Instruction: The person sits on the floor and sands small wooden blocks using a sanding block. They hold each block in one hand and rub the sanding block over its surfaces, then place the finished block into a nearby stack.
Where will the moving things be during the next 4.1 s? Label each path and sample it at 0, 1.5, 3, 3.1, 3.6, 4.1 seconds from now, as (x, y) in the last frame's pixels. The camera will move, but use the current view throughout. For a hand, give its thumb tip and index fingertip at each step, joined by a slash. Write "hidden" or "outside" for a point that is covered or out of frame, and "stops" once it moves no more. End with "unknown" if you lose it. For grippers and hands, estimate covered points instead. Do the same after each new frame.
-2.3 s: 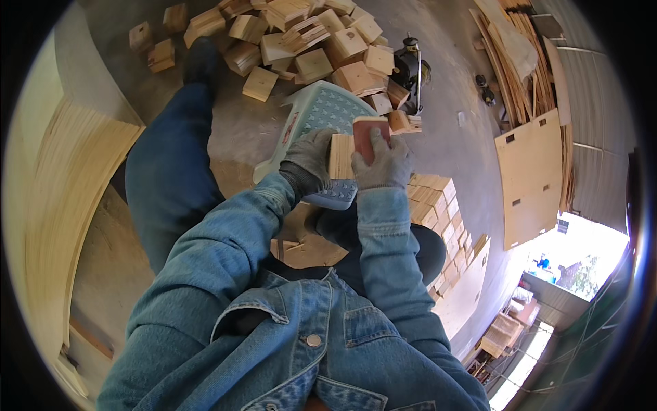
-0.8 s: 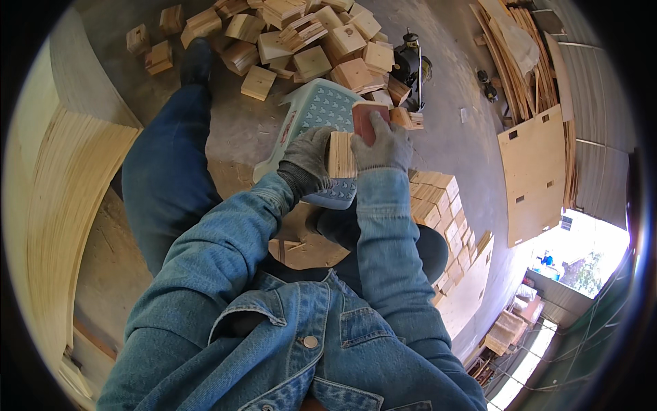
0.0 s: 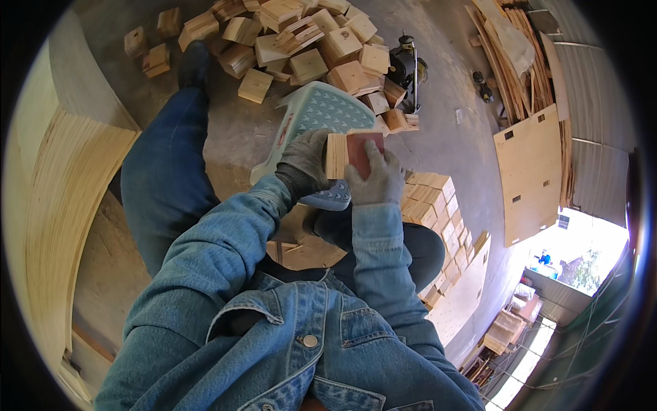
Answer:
red sanding block: (364, 153) (367, 181) (368, 126) (367, 154) (368, 148) (367, 168)
right hand: (352, 169)/(369, 144) (351, 197)/(371, 172) (352, 140)/(371, 117) (351, 169)/(373, 144) (351, 162)/(372, 139) (352, 182)/(372, 158)

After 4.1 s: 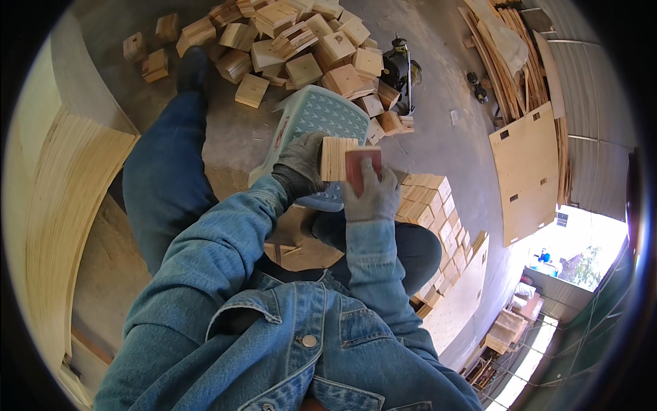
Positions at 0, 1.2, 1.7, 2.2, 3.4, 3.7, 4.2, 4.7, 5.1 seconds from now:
red sanding block: (362, 170) (363, 171) (364, 129) (359, 172) (361, 123) (361, 149) (362, 156) (361, 154) (356, 172)
right hand: (348, 183)/(367, 160) (347, 185)/(367, 162) (348, 144)/(368, 122) (345, 186)/(364, 161) (349, 139)/(366, 117) (347, 164)/(367, 139) (348, 169)/(367, 146) (346, 169)/(366, 143) (341, 187)/(361, 160)

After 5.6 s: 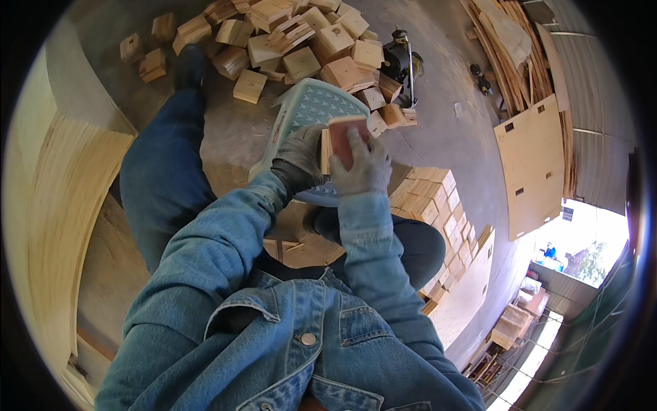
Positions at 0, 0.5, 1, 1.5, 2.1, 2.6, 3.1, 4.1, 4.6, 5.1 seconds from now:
small layered wooden block: (327, 152) (326, 154) (338, 142) (326, 156) (340, 147) (326, 158) (340, 147) stops
red sanding block: (349, 141) (344, 141) (342, 166) (343, 128) (344, 184) (339, 114) (341, 186) (357, 172) (368, 132) (362, 196)
right hand: (335, 160)/(354, 132) (332, 161)/(348, 133) (331, 183)/(347, 154) (331, 148)/(346, 121) (331, 203)/(345, 173) (329, 136)/(342, 109) (329, 206)/(343, 176) (344, 189)/(362, 162) (352, 149)/(372, 126) (349, 205)/(371, 183)

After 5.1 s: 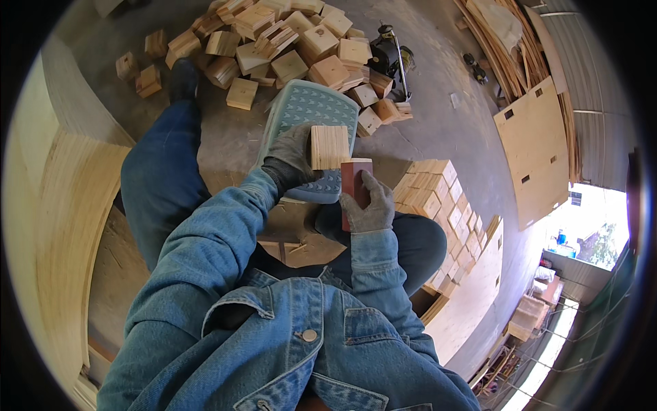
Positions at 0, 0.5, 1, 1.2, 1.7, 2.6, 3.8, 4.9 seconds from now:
small layered wooden block: (330, 147) (321, 142) (319, 147) (320, 152) (312, 156) (318, 163) (312, 149) (309, 148)
red sanding block: (355, 189) (364, 184) (358, 180) (354, 181) (336, 182) (351, 187) (349, 183) (351, 178)
left hand: (321, 169)/(317, 126) (318, 171)/(304, 114) (313, 176)/(306, 123) (310, 176)/(307, 128) (304, 179)/(301, 141) (325, 182)/(312, 144) (309, 176)/(296, 123) (310, 181)/(300, 131)
right hand: (343, 200)/(364, 175) (355, 187)/(374, 172) (350, 187)/(371, 170) (345, 185)/(366, 169) (333, 185)/(345, 167) (351, 183)/(351, 168) (350, 179)/(355, 167) (343, 185)/(364, 166)

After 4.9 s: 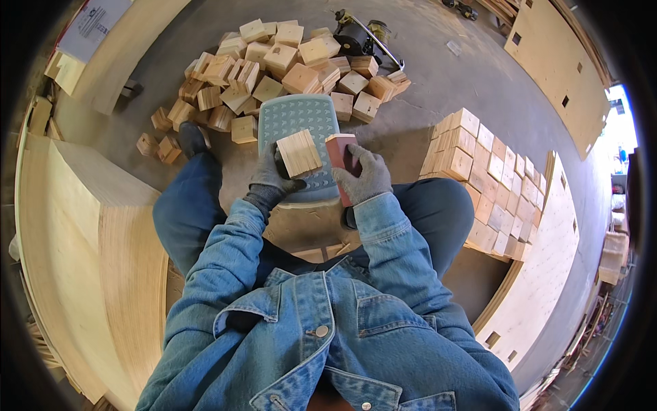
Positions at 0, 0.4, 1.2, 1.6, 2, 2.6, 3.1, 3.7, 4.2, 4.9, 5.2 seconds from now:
small layered wooden block: (299, 153) (305, 155) (313, 150) (311, 153) (311, 149) (301, 156) (300, 155) (315, 150) (304, 140) (315, 148) (312, 146)
red sanding block: (342, 165) (325, 164) (330, 170) (310, 115) (323, 173) (306, 141) (306, 152) (329, 158) (348, 165) (318, 125) (329, 147)
left hand: (309, 182)/(287, 142) (312, 178)/(296, 142) (317, 171)/(299, 141) (315, 170)/(297, 138) (318, 167)/(301, 140) (316, 167)/(300, 138) (317, 166)/(301, 140) (313, 169)/(300, 140) (307, 165)/(282, 130) (317, 162)/(298, 129) (316, 165)/(299, 129)
right hand: (335, 175)/(352, 149) (323, 186)/(326, 154) (326, 191)/(328, 159) (308, 137)/(312, 109) (319, 194)/(320, 163) (304, 163)/(305, 132) (307, 173)/(306, 143) (326, 178)/(328, 146) (340, 183)/(347, 151) (315, 149)/(317, 120) (324, 167)/(328, 137)

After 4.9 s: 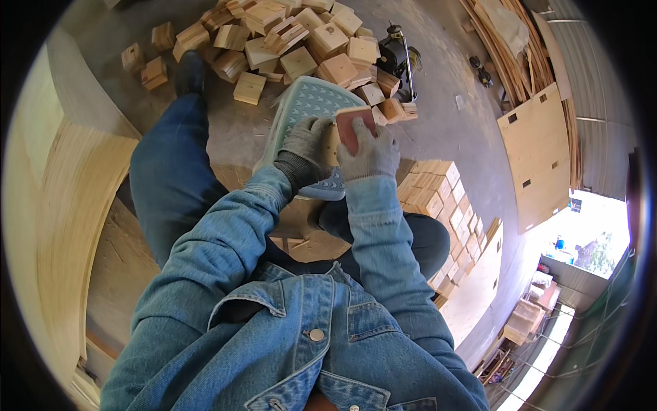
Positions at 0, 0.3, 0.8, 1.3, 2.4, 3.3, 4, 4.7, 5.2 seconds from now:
small layered wooden block: (334, 146) (333, 144) (332, 146) (336, 144) (330, 144) (302, 140) (305, 153) (307, 155) (311, 156)
red sanding block: (355, 129) (356, 156) (356, 138) (358, 175) (359, 190) (351, 179) (345, 177) stops
left hand: (329, 160)/(325, 120) (328, 163)/(327, 122) (327, 164)/(326, 122) (328, 164)/(327, 122) (324, 165)/(321, 120) (300, 166)/(288, 118) (297, 177)/(294, 125) (298, 181)/(301, 130) (309, 184)/(301, 127)
right hand: (341, 150)/(356, 125) (343, 172)/(359, 146) (345, 154)/(360, 129) (344, 191)/(363, 163) (354, 191)/(366, 171) (344, 182)/(361, 162) (338, 182)/(356, 161) (334, 185)/(351, 162) (334, 187)/(353, 163)

